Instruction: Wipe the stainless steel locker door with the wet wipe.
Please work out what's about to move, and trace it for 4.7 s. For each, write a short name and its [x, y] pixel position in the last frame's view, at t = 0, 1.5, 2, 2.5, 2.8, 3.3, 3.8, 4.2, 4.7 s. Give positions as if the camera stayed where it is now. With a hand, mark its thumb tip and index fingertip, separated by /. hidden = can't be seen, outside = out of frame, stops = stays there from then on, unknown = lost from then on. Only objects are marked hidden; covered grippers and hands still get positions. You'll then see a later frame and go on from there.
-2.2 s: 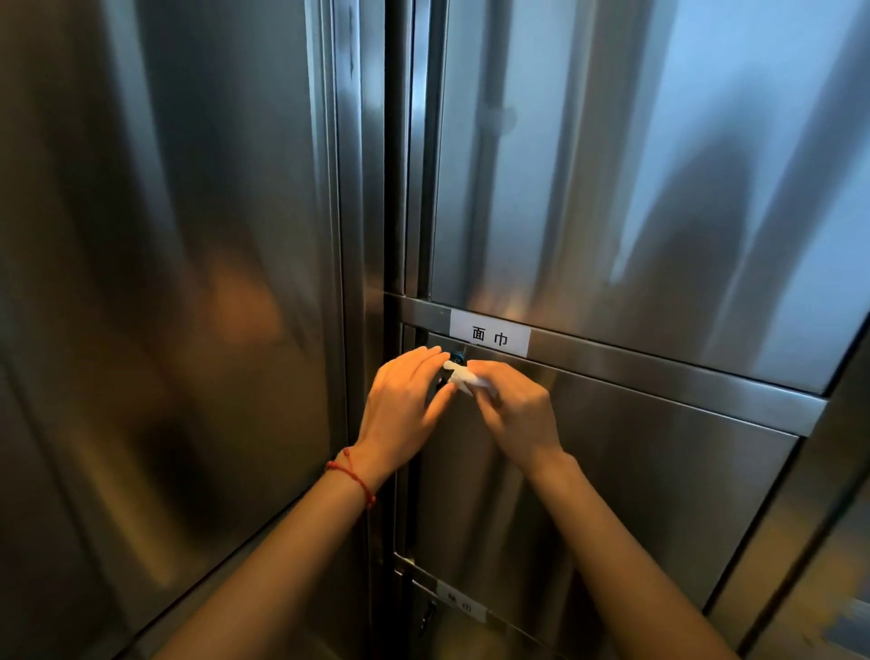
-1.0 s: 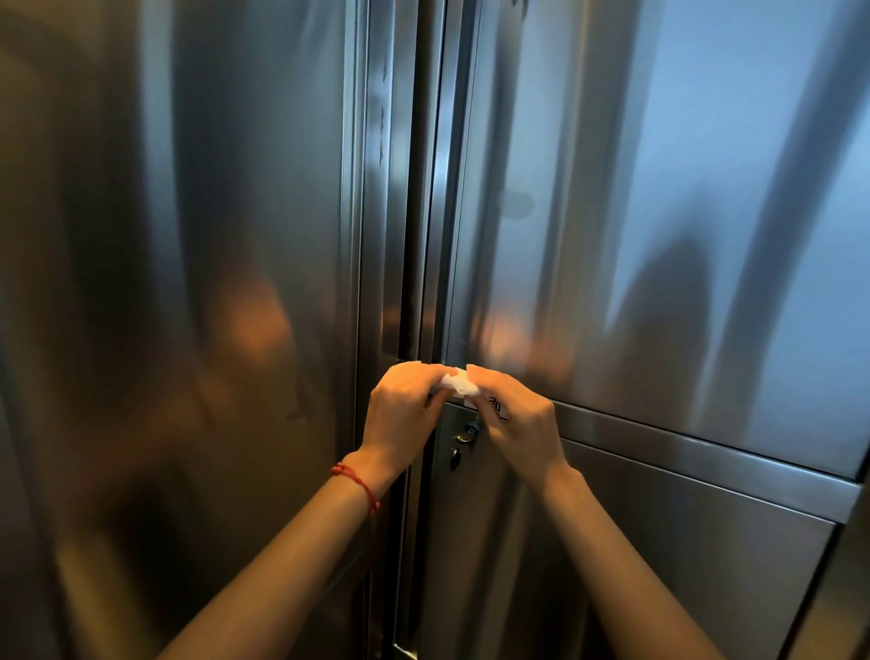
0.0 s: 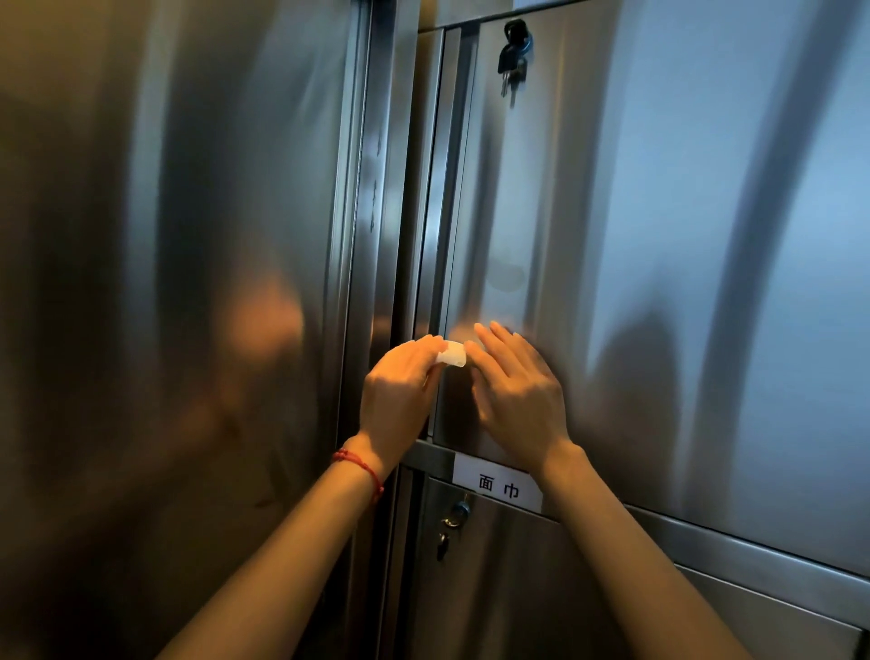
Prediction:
white wet wipe: [453, 354] [458, 254] [454, 248] [452, 246] [454, 246] [455, 245] [455, 233] stops
left hand: [451, 356]/[440, 342] [440, 264]/[446, 238] [440, 271]/[447, 240] [437, 257]/[447, 240] [443, 276]/[453, 244] [444, 273]/[453, 237] [441, 254]/[451, 216] [436, 258]/[449, 221] [440, 252]/[450, 210]
right hand: [476, 369]/[473, 339] [487, 302]/[486, 274] [489, 299]/[485, 274] [493, 312]/[489, 273] [494, 308]/[489, 270] [488, 299]/[491, 263] stops

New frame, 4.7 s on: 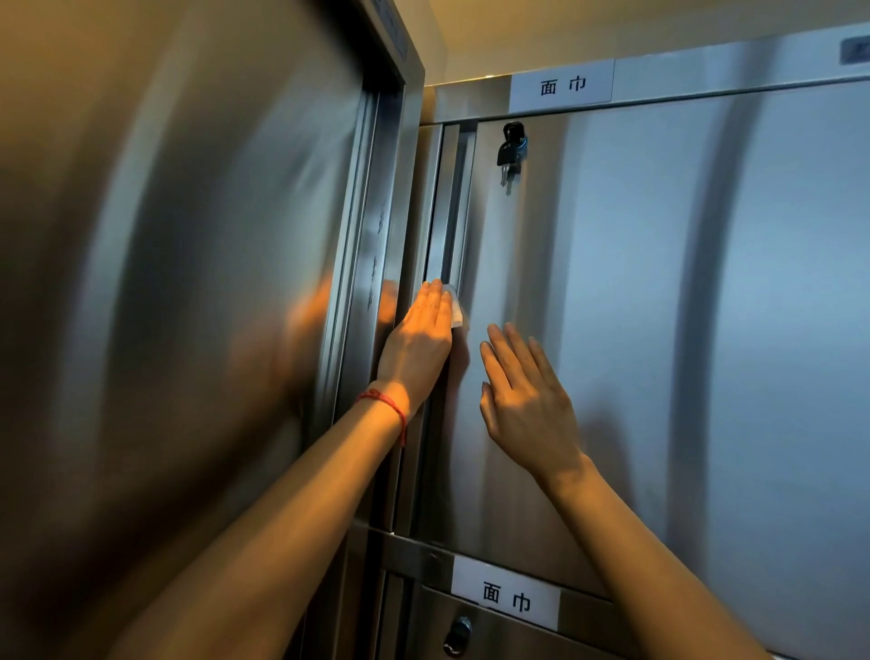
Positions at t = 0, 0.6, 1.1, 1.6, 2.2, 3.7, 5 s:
white wet wipe: [454, 308] [454, 296] [456, 280] [458, 272] [460, 262] [457, 272] [461, 243]
left hand: [435, 327]/[447, 286] [439, 316]/[456, 287] [449, 291]/[460, 254] [450, 281]/[461, 244] [441, 275]/[454, 233] [448, 287]/[459, 248] [454, 249]/[466, 212]

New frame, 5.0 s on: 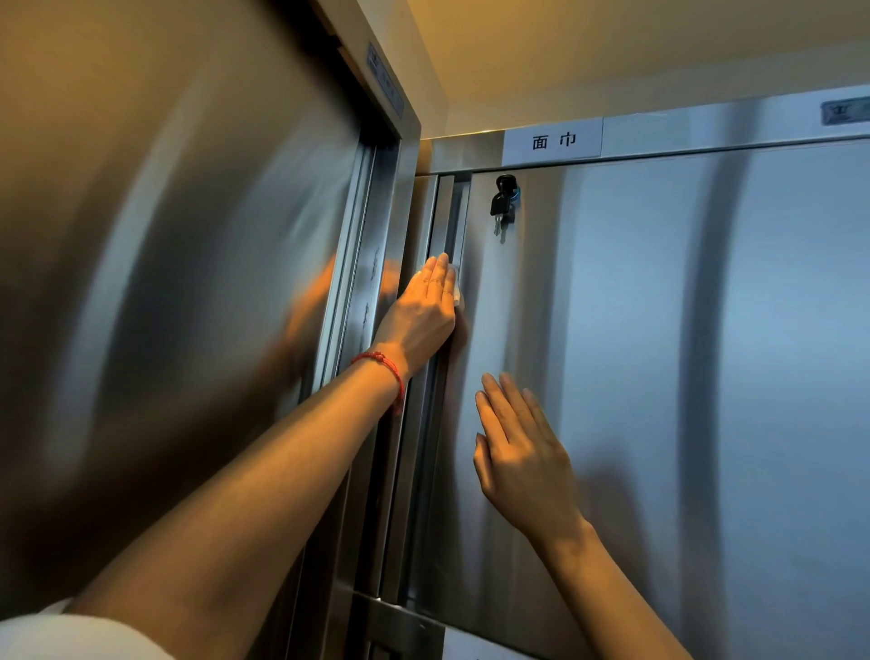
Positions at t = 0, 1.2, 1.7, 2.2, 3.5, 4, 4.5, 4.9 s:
left hand: [448, 295]/[461, 258] [447, 285]/[460, 248] [445, 274]/[459, 237] [443, 273]/[458, 235] [449, 238]/[462, 201] [448, 226]/[463, 190] stops

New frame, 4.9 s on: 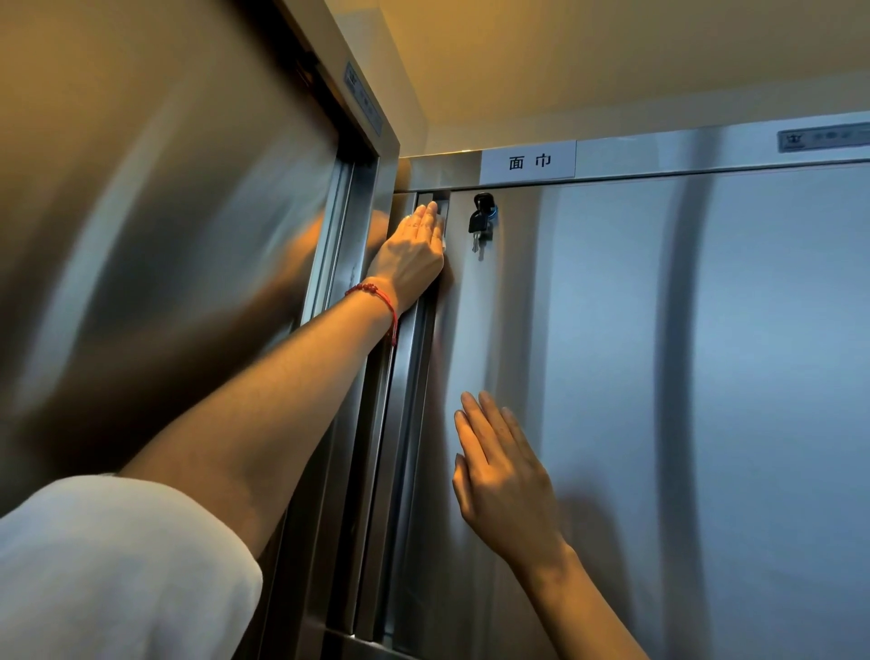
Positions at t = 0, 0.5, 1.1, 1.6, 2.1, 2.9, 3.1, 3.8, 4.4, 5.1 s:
white wet wipe: hidden hidden [438, 281] [436, 303] [434, 325] [427, 364] [424, 373] [425, 365] [424, 375] [421, 399]
left hand: [427, 241]/[444, 206] [424, 252]/[441, 215] [424, 281]/[439, 244] [423, 302]/[438, 265] [423, 325]/[438, 288] [420, 379]/[433, 343] [417, 388]/[431, 351] [419, 379]/[431, 341] [419, 392]/[433, 356] [417, 415]/[431, 380]

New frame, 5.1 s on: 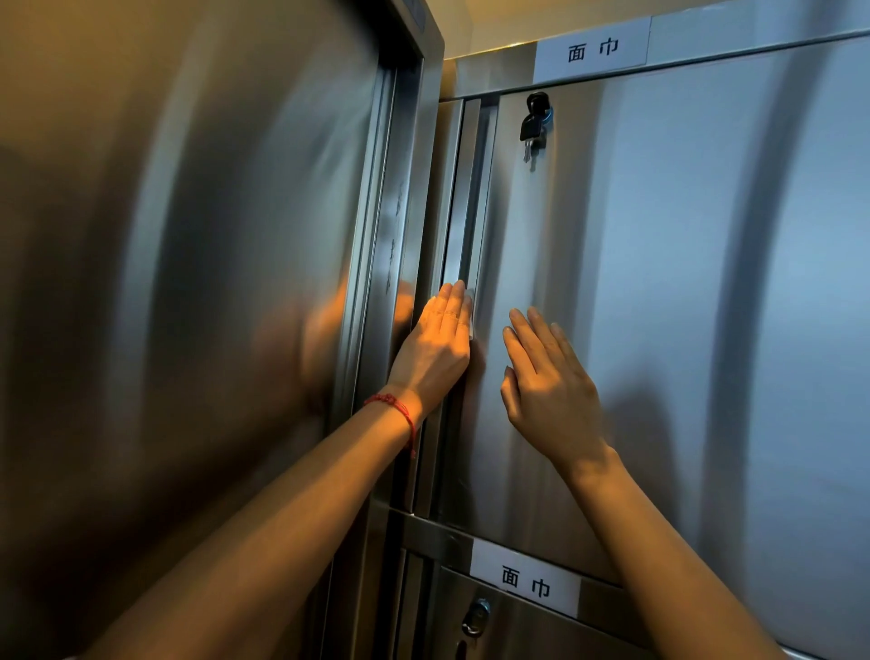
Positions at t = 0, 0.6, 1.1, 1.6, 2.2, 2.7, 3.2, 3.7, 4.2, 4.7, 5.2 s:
white wet wipe: [470, 316] [469, 326] [468, 339] [465, 353] [464, 363] [464, 369] [462, 382] [460, 391] [459, 402] [458, 414] [455, 429]
left hand: [467, 331]/[480, 297] [461, 342]/[480, 308] [458, 349]/[478, 321] [453, 366]/[473, 333] [454, 376]/[471, 343] [450, 381]/[470, 349] [446, 394]/[468, 360] [443, 401]/[464, 370] [437, 414]/[464, 385] [434, 426]/[463, 398] [430, 446]/[456, 412]

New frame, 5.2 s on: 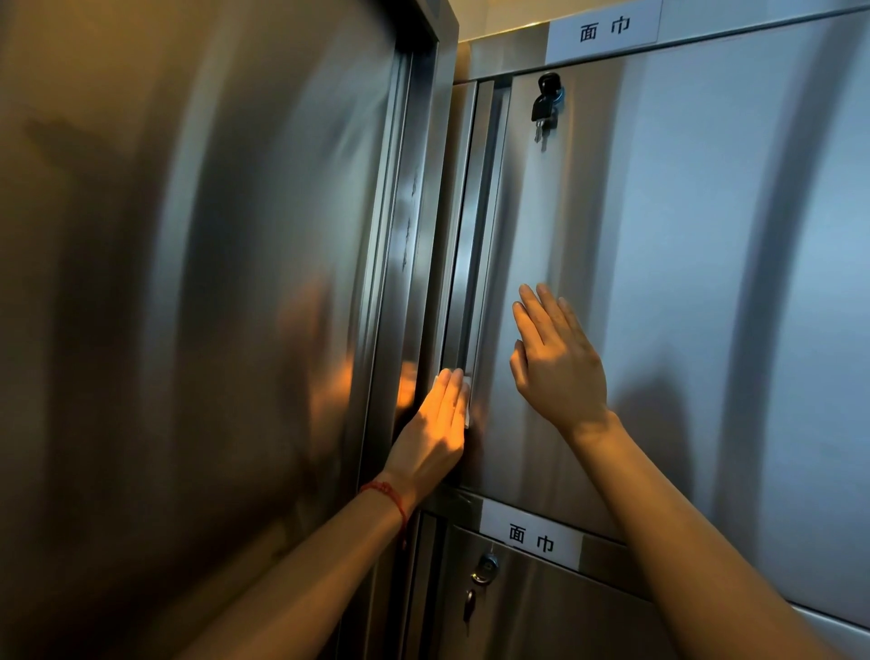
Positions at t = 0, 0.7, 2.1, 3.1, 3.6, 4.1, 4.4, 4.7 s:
white wet wipe: [466, 400] [466, 400] [474, 338] [472, 357] [464, 409] [462, 445] [457, 465] [457, 474]
left hand: [442, 416]/[467, 383] [443, 413]/[466, 381] [460, 348]/[476, 318] [461, 367]/[476, 338] [445, 424]/[464, 390] [438, 463]/[462, 429] [435, 483]/[459, 449] [432, 493]/[457, 458]

